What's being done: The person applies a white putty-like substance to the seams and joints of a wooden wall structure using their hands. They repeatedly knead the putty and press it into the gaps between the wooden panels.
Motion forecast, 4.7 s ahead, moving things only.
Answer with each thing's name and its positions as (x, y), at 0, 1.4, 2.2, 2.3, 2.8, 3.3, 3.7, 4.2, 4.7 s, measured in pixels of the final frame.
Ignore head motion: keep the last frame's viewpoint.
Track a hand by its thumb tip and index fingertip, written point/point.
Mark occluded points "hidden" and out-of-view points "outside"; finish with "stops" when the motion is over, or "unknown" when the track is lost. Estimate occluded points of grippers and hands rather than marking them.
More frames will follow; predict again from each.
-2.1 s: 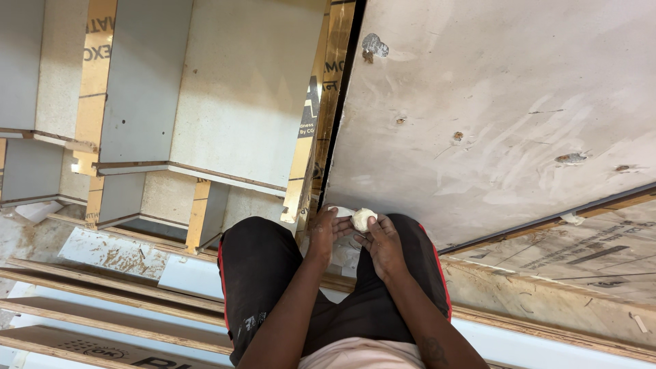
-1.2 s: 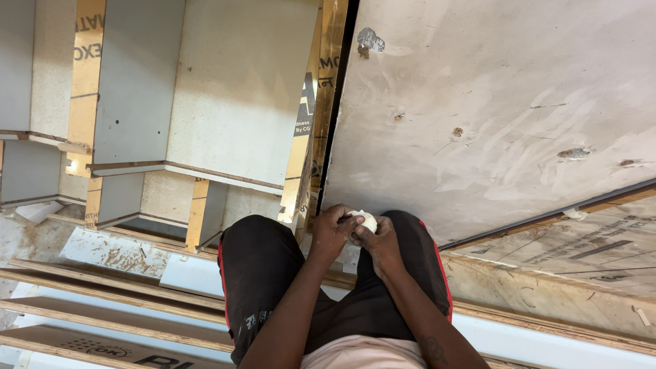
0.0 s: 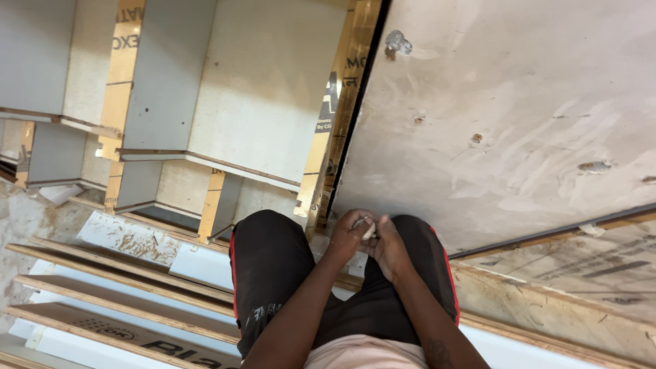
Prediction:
ball of white masking tape: (369, 231) (352, 235) (364, 228) (364, 227) (360, 226) (361, 226) (369, 229) (367, 227) (360, 222)
crumpled masking tape scrap: hidden hidden hidden hidden (319, 194) (327, 205) (345, 212) (353, 219) hidden
left hand: (374, 222)/(377, 217) (307, 178)/(305, 168) (319, 199)/(314, 190) (318, 202)/(313, 193) (313, 201)/(311, 197) (326, 209)/(327, 205) (345, 222)/(342, 217) (362, 225)/(354, 218) (352, 209)/(350, 210)
right hand: (385, 215)/(366, 214) (351, 237)/(351, 223) (366, 227)/(363, 218) (367, 226)/(364, 216) (362, 225)/(359, 216) (362, 225)/(361, 216) (365, 225)/(368, 217) (376, 222)/(367, 213) (374, 217)/(363, 212)

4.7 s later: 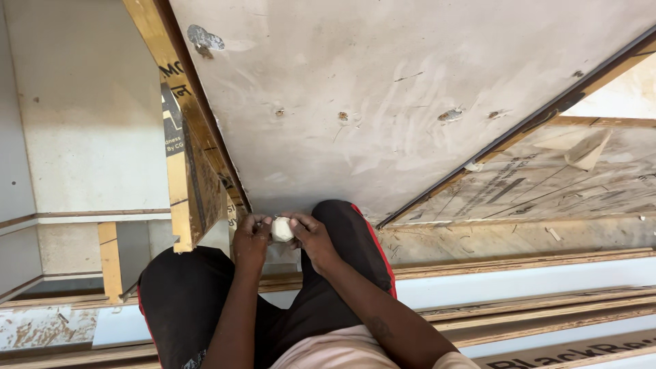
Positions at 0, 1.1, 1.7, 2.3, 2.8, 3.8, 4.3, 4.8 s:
ball of white masking tape: (282, 229) (296, 246) (449, 208) (463, 209) (450, 210) (405, 217) (334, 213) (258, 208)
small masking tape piece: (474, 166) (474, 166) (474, 166) (477, 197) (486, 204) (417, 226) hidden hidden
left hand: (270, 219)/(270, 220) (295, 219)/(294, 227) (461, 218)/(456, 196) (479, 219)/(470, 197) (465, 218)/(460, 201) (416, 224)/(409, 199) (333, 215)/(337, 188) (245, 206)/(260, 190)
right hand: (291, 219)/(282, 218) (298, 238)/(295, 232) (482, 212)/(481, 207) (482, 208)/(482, 215) (490, 208)/(496, 213) (413, 224)/(417, 233) (341, 215)/(342, 224) (272, 208)/(292, 187)

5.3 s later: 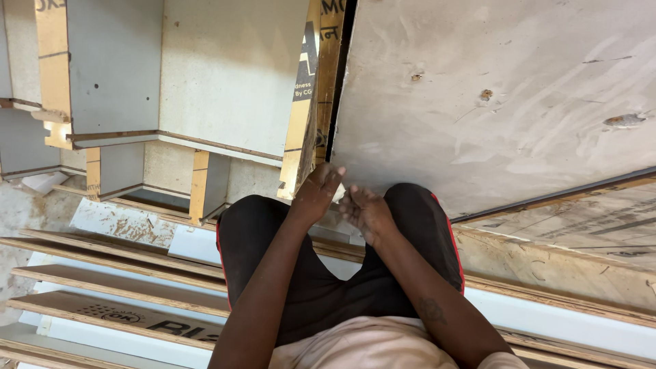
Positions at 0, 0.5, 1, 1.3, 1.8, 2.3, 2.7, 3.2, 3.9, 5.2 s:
ball of white masking tape: (338, 192) (308, 186) (305, 183) (305, 183) (306, 176) (308, 176) (307, 178) (299, 183) (316, 185) (340, 166)
short masking tape strip: hidden hidden hidden hidden hidden hidden hidden (328, 195) (331, 185) (343, 178)
left hand: (344, 170)/(337, 177) (310, 187)/(301, 174) (313, 192)/(302, 173) (312, 191)/(300, 173) (311, 176)/(305, 164) (313, 177)/(308, 164) (311, 181)/(310, 172) (304, 188)/(304, 189) (324, 167)/(321, 163) (342, 158)/(344, 157)
right hand: (351, 187)/(348, 195) (318, 189)/(315, 190) (316, 186)/(312, 182) (316, 181)/(312, 182) (316, 177)/(314, 178) (316, 179)/(315, 182) (315, 181)/(315, 185) (335, 199)/(330, 206) (336, 200)/(334, 202) (346, 169)/(349, 175)

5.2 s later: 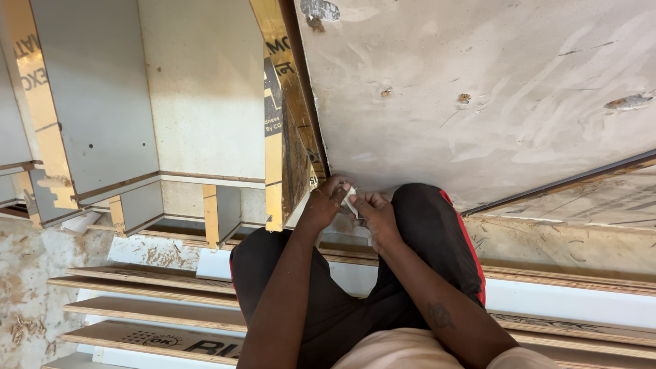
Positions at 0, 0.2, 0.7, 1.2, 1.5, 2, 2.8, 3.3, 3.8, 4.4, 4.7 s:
ball of white masking tape: (346, 194) (347, 195) (347, 194) (350, 197) (356, 196) (344, 199) (338, 209) hidden hidden hidden hidden
left hand: (348, 186)/(350, 182) (346, 182)/(352, 180) (340, 177)/(346, 182) (338, 179)/(342, 183) (356, 192)/(357, 184) (364, 199)/(342, 186) (353, 219)/(336, 201) (305, 224)/(324, 200) (320, 223)/(334, 197) stops
right hand: (353, 197)/(357, 202) (352, 200)/(354, 204) (354, 197)/(355, 194) (350, 202)/(356, 192) (359, 196)/(358, 200) (360, 199)/(351, 189) (365, 199)/(363, 196) (345, 217)/(343, 212) (330, 226)/(333, 211) (332, 217)/(333, 202) (330, 218)/(331, 205)

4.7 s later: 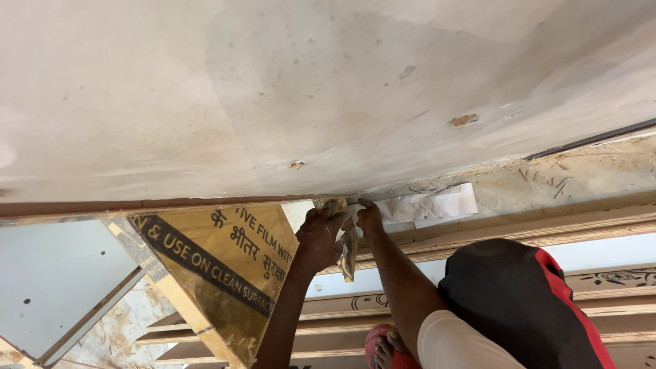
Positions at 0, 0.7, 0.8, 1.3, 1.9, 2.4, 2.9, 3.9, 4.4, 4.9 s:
long masking tape strip: (354, 208) (356, 209) (355, 208) (355, 201) (356, 201) (357, 202) (357, 204) (366, 206) (372, 207) (439, 241)
left hand: (337, 245)/(344, 213) (340, 246)/(348, 213) (339, 244)/(346, 212) (341, 241)/(342, 213) (342, 246)/(343, 215) (344, 245)/(344, 212) (344, 244)/(345, 214) (344, 241)/(342, 211) (347, 249)/(349, 218) (410, 282)/(400, 205)
right hand: (357, 214)/(356, 198) (360, 215)/(358, 202) (361, 214)/(358, 205) (357, 207)/(361, 214) (360, 205)/(368, 203) (362, 208)/(363, 208) (364, 213)/(363, 213) (378, 235)/(378, 231) (391, 205)/(393, 200) (475, 277)/(483, 273)

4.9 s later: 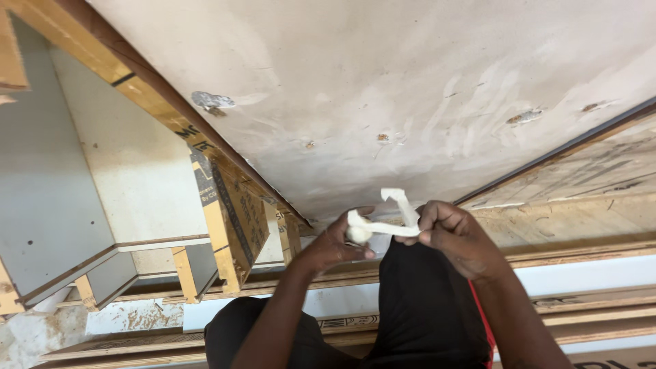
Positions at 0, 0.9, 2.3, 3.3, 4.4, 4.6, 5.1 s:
ball of white masking tape: (358, 233) (338, 222) (350, 224) (352, 217) (341, 217) (341, 228) (354, 217)
left hand: (373, 258)/(368, 210) (334, 225)/(336, 201) (326, 224)/(328, 220) (335, 228)/(328, 225) (338, 233)/(342, 204) (353, 249)/(337, 204) (329, 230)/(305, 192)
right hand: (422, 234)/(426, 233) (367, 231)/(366, 234) (344, 237)/(356, 204) (351, 230)/(366, 206) (352, 222)/(357, 217) (359, 217)/(357, 223) (354, 229)/(362, 204)

